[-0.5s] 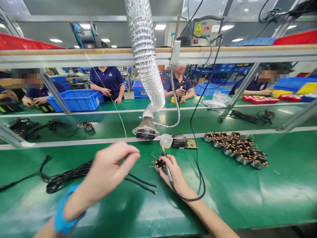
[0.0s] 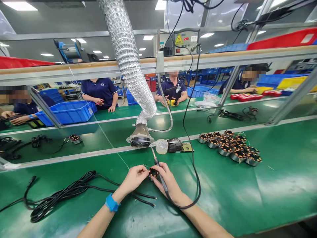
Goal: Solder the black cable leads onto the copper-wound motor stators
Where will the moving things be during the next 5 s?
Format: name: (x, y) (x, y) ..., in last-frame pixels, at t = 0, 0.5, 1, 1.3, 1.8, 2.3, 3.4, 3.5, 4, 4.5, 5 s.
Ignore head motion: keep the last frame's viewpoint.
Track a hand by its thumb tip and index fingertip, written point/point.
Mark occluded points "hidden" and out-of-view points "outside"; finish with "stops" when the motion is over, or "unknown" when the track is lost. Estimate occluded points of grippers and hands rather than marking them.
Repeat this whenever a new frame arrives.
soldering iron: (160, 173) (159, 171) (159, 173) (159, 173) (160, 173) (156, 171) (152, 170) (151, 171) (146, 175) (158, 171) (160, 173)
copper-wound motor stator: (154, 173) (152, 171) (152, 172) (152, 172) (152, 171) (148, 172) stops
bundled black cable: (62, 197) (62, 197) (62, 197) (62, 197) (64, 192) (63, 193) (64, 193) (62, 194) (72, 189) (65, 192) (65, 191)
left hand: (149, 171)/(148, 177) (144, 166)/(143, 167) (145, 165)/(145, 172) (148, 178)/(147, 185) (152, 196)/(150, 196) (141, 168)/(143, 170) (142, 171)/(141, 173) (143, 173)/(142, 175) (144, 174)/(141, 179) (139, 172)/(138, 174) (139, 171)/(137, 173)
right hand: (155, 177)/(151, 168) (153, 175)/(151, 168) (152, 176)/(151, 167) (152, 176)/(151, 167) (153, 175)/(152, 167) (148, 173)/(146, 164) (143, 170)/(143, 163) (144, 170)/(142, 163) (145, 178)/(137, 170) (150, 166)/(147, 161) (152, 167)/(148, 174)

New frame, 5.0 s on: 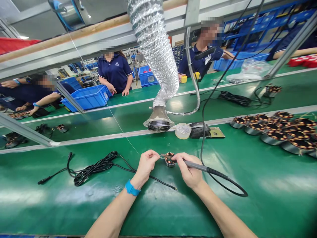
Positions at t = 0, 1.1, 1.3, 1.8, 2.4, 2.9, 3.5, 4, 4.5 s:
soldering iron: (187, 163) (190, 162) (189, 161) (174, 160) (170, 159) (192, 161) (189, 161) (193, 161) (182, 163)
right hand: (177, 156)/(172, 162) (182, 154)/(176, 159) (180, 154)/(174, 159) (167, 156)/(161, 149) (167, 159)/(159, 151) (183, 153)/(178, 159) (179, 154)/(174, 160) (183, 153)/(177, 159) (173, 157)/(166, 153)

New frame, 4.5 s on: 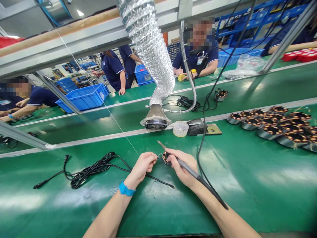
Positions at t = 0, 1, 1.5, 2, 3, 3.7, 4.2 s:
soldering iron: (179, 161) (171, 159) (176, 165) (192, 174) (196, 171) (191, 170) (180, 165)
left hand: (159, 156)/(155, 161) (165, 161)/(159, 165) (164, 160)/(158, 164) (164, 158)/(158, 163) (163, 158)/(159, 163) (164, 158)/(159, 163) (167, 164)/(159, 162)
right hand: (170, 155)/(163, 151) (167, 159)/(159, 151) (171, 161)/(164, 154) (183, 167)/(176, 169) (186, 165)/(179, 166) (183, 163)/(176, 163) (175, 160)/(171, 152)

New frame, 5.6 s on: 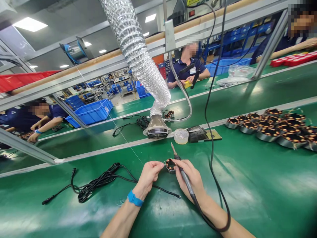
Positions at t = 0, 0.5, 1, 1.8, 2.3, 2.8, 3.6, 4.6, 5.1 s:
soldering iron: (182, 171) (182, 171) (193, 171) (284, 134) (263, 155) (187, 170) (179, 165) stops
copper-wound motor stator: (171, 166) (171, 166) (157, 148) stops
copper-wound motor stator: hidden hidden hidden (279, 136) (258, 156) (181, 172) (172, 167) stops
left hand: (166, 163)/(163, 168) (164, 161)/(158, 169) (162, 157)/(159, 163) unknown
right hand: (177, 168)/(172, 161) (177, 168)/(172, 161) (188, 164)/(182, 157) (288, 141)/(273, 131) (257, 155)/(249, 150) (183, 177)/(178, 171) (173, 170)/(170, 163) stops

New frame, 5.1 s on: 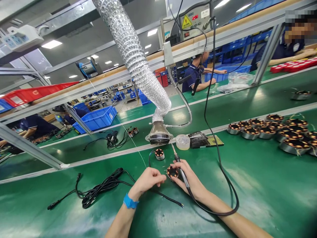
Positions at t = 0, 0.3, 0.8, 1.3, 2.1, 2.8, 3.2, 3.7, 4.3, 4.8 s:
soldering iron: (181, 171) (184, 168) (181, 167) (177, 167) (169, 174) (181, 169) (187, 175) (188, 173) (188, 173) (186, 175)
left hand: (169, 177)/(166, 185) (176, 197)/(172, 195) (165, 168)/(166, 170) (166, 170)/(167, 176) (174, 182)/(171, 182) (163, 168)/(160, 171) stops
right hand: (174, 176)/(172, 167) (176, 172)/(175, 164) (171, 170)/(170, 162) (167, 168)/(168, 162) (165, 178)/(158, 175) (174, 165)/(170, 157) (178, 170)/(172, 172) (179, 168)/(173, 169) (179, 168)/(173, 169) (178, 170)/(172, 171)

